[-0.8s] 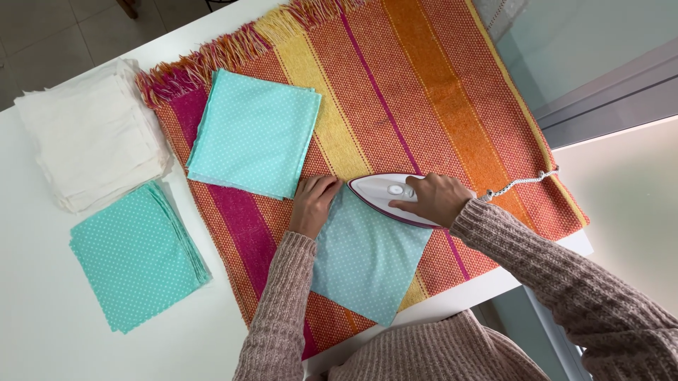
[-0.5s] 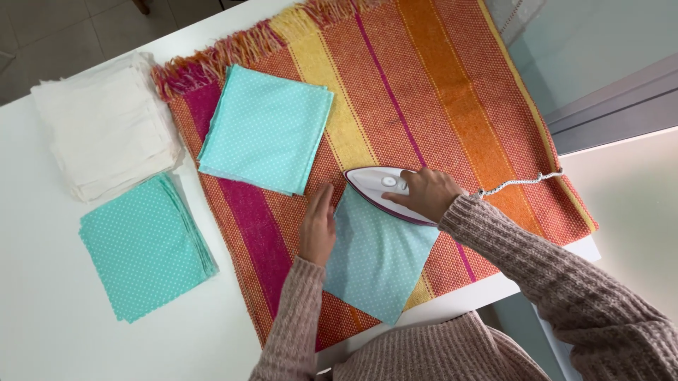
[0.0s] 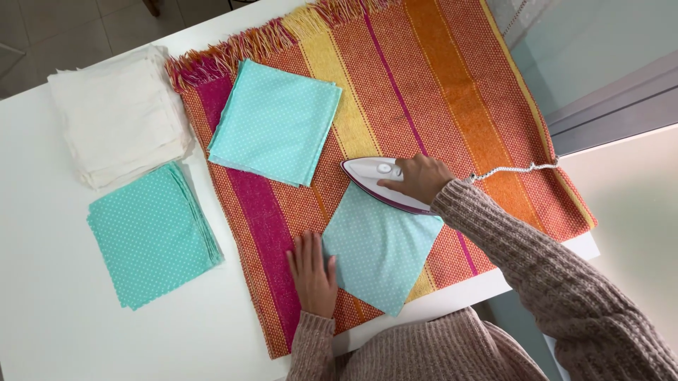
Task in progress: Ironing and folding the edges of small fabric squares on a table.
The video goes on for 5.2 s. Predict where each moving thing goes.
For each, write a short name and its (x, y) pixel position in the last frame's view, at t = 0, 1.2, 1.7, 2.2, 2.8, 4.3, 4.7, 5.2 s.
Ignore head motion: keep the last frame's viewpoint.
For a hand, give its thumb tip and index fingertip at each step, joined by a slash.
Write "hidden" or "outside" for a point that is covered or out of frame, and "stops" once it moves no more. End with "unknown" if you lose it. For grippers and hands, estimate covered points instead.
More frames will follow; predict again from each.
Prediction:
left hand: (335, 255)/(318, 233) (301, 265)/(289, 246) (300, 265)/(288, 245) unknown

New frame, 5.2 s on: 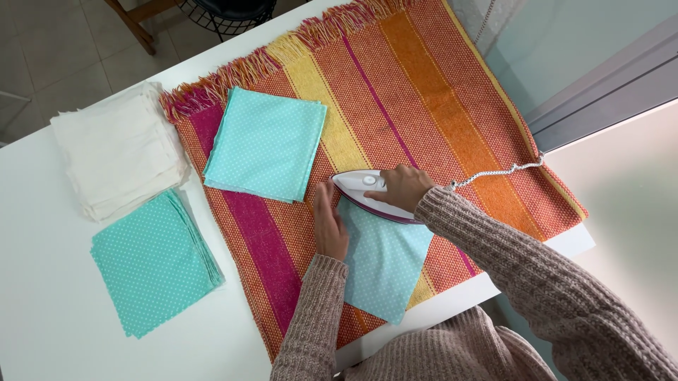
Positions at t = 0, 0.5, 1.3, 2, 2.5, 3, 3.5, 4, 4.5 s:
white and purple iron: (388, 195) (388, 194) (386, 195) (387, 197) (387, 199) (444, 224) (501, 212) (511, 221) (511, 221)
light blue dotted fabric square: (374, 254) (374, 254) (374, 254) (374, 254) (374, 254) (374, 254) (370, 253) (391, 261) (361, 232)
left hand: (334, 208)/(322, 181) (343, 210)/(341, 183) (340, 210)/(333, 184) (338, 212)/(331, 186) (336, 211)/(326, 186) (356, 191)/(351, 167) (369, 205)/(359, 194) (356, 257)/(362, 239) (315, 214)/(299, 201)
right hand: (368, 197)/(387, 184) (368, 196)/(388, 184) (365, 196)/(384, 183) (397, 205)/(391, 180) (371, 192)/(390, 183) (426, 223)/(441, 212) (480, 208)/(490, 175) (430, 252)/(417, 227) (388, 208)/(392, 177)

